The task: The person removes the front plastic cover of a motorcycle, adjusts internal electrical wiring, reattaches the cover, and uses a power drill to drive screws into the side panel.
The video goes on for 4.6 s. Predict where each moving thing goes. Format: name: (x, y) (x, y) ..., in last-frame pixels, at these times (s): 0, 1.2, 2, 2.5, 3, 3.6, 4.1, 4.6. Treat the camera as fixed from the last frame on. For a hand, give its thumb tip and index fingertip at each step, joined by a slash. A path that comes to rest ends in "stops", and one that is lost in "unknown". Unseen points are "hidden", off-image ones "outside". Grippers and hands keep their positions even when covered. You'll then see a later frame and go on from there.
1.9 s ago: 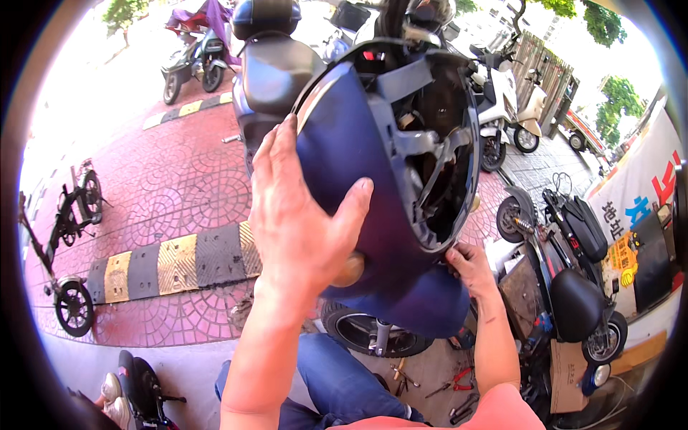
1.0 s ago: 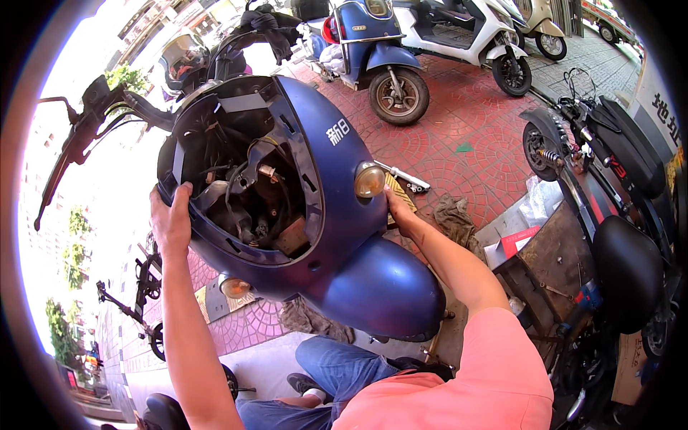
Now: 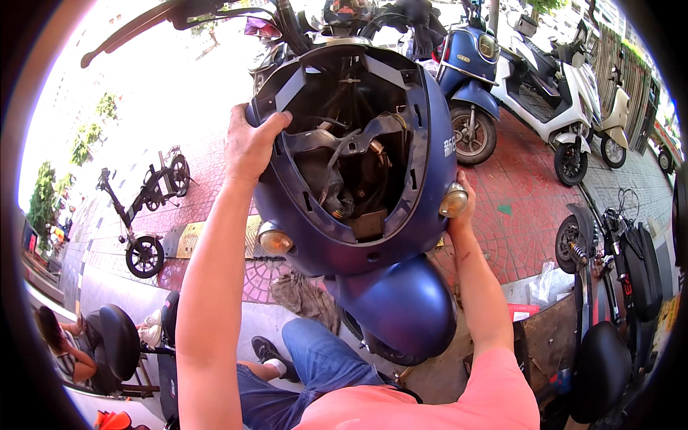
dark blue scooter front cover: (350, 163) (348, 162) (349, 161) (333, 172) (326, 183) (317, 187) (314, 181) (314, 182)
left hand: (283, 116)/(257, 110) (253, 82)/(265, 88) (234, 127)/(259, 134) (258, 247)/(268, 239) (256, 264)/(266, 257) (253, 257)/(262, 251) stops
right hand: (462, 174)/(448, 177) (421, 52)/(420, 82) (441, 87)/(434, 101) (442, 205)/(431, 205) (423, 218)/(412, 221) (422, 222)/(413, 229) (418, 224)/(409, 230) (400, 262)/(413, 232)

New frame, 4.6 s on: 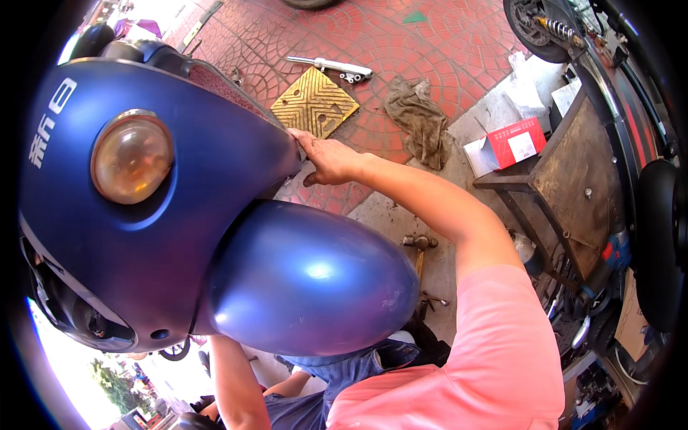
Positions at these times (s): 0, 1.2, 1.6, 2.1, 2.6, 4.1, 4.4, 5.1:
dark blue scooter front cover: (145, 204) (129, 201) (164, 225) (174, 166) (183, 230) hidden (203, 260) (170, 181)
left hand: (181, 300)/(183, 286) (178, 293)/(181, 280) (189, 279)/(190, 266) (203, 255)/(218, 240) (201, 252)/(214, 233) (262, 229)/(287, 218) (214, 235)/(218, 209) (230, 242)/(236, 216)
right hand: (305, 179)/(292, 132) (301, 169)/(291, 131) (246, 28)/(225, 51) (243, 29)/(242, 32) (78, 232)/(117, 102) unknown

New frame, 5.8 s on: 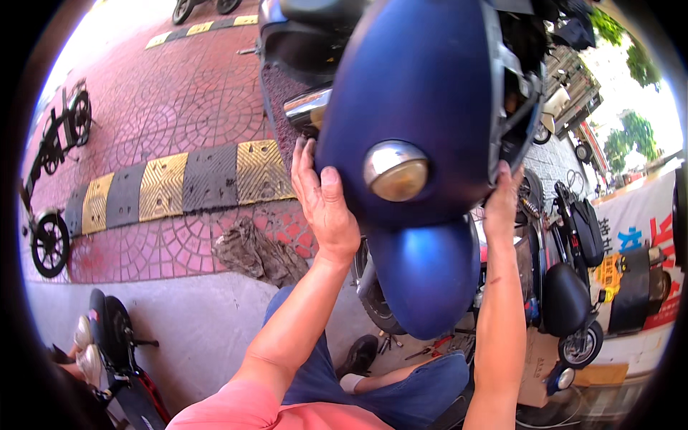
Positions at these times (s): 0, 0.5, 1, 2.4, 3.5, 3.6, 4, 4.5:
dark blue scooter front cover: (425, 113) (462, 94) (467, 113) (443, 110) (472, 106) (471, 104) (459, 98) (448, 92)
left hand: (329, 169)/(309, 143) (457, 143)/(487, 82) (507, 65)/(513, 44) (467, 42)/(468, 15) (505, 86)/(499, 55) (507, 84)/(497, 51) (499, 87)/(494, 58) (498, 88)/(493, 62)
right hand: (500, 165)/(518, 159) (481, 157)/(508, 163) (470, 151)/(505, 159) (522, 261)/(529, 269) (537, 163)/(539, 151) (553, 133)/(558, 120) (508, 84)/(507, 73) (512, 80)/(512, 75)

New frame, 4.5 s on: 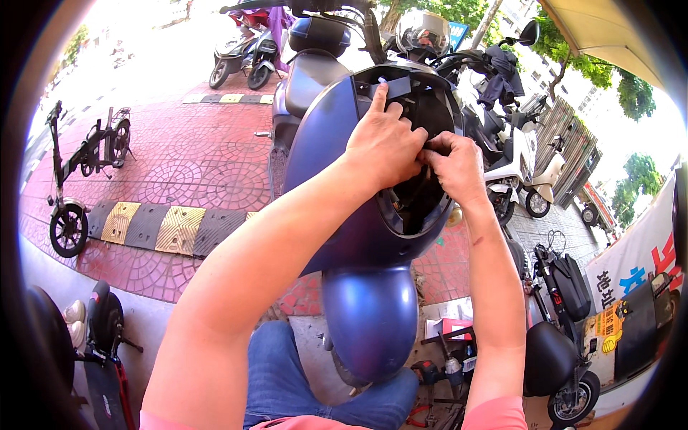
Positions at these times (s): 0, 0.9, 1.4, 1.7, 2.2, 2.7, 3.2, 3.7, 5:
dark blue scooter front cover: (371, 172) (374, 176) (374, 181) (382, 188) (389, 188) (376, 191) (373, 187) (371, 180) (374, 192)
blue cordless power drill: (509, 375) (509, 375) (509, 375) (509, 375) (507, 379) (503, 393) (536, 323) (480, 172) (484, 155)
left hand: (411, 162)/(407, 142) (399, 151)/(403, 130) (399, 144)/(405, 122) (396, 141)/(400, 118) (417, 155)/(411, 127) (413, 156)/(408, 131) (415, 157)/(408, 134) stops
right hand: (425, 153)/(428, 149) (412, 143)/(421, 146) (403, 139)/(414, 137) (465, 172)/(464, 170) (495, 379)/(510, 386) (490, 398)/(501, 397) (521, 325)/(524, 307) (461, 195)/(463, 185) (471, 178)/(466, 173)

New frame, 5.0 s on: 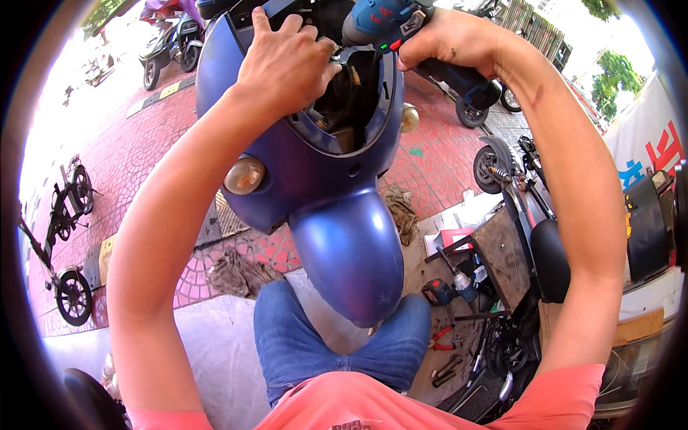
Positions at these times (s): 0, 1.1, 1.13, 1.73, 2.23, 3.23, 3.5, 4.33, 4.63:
dark blue scooter front cover: (301, 118) (299, 123) (299, 123) (298, 122) (301, 124) (305, 80) stops
blue cordless power drill: (403, 30) (360, 52) (358, 52) (351, 42) (360, 39) (540, 308) outside outside (188, 334)
left hand: (333, 63)/(322, 44) (329, 66)/(309, 54) (328, 65)/(308, 53) (329, 66)/(309, 54) (330, 66)/(312, 53) (236, 203)/(229, 198) (100, 345)/(108, 354) (113, 37)/(107, 68) (81, 79)/(103, 83)
right hand: (402, 65)/(397, 62) (399, 65)/(388, 59) (399, 64)/(388, 58) (411, 60)/(406, 53) (417, 63)/(408, 54) (510, 335)/(510, 329) outside/(542, 427) outside (161, 323)/(172, 331)

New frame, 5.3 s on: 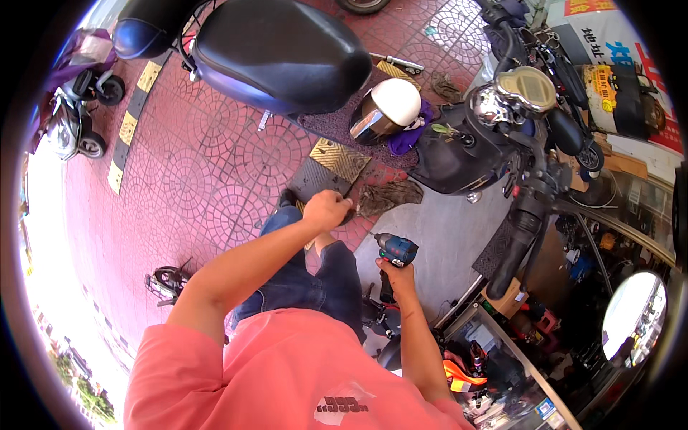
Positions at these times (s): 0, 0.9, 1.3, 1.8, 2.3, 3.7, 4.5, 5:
blue cordless power drill: (394, 256) (372, 190) (377, 191) (383, 192) (383, 189) (383, 187) (383, 187) (394, 185)
left hand: (353, 203)/(347, 208) (359, 190)/(372, 179) (363, 192)/(379, 185) (368, 191)/(385, 185) (370, 189)/(386, 184) (368, 185)/(385, 181) (369, 184)/(385, 180) (375, 166)/(384, 159)
right hand: (378, 263)/(385, 260) (358, 195)/(365, 185) (365, 197)/(372, 185) (369, 196)/(377, 185) (370, 194)/(379, 182) (368, 193)/(376, 181) (368, 192)/(376, 180) (379, 190)/(393, 178)

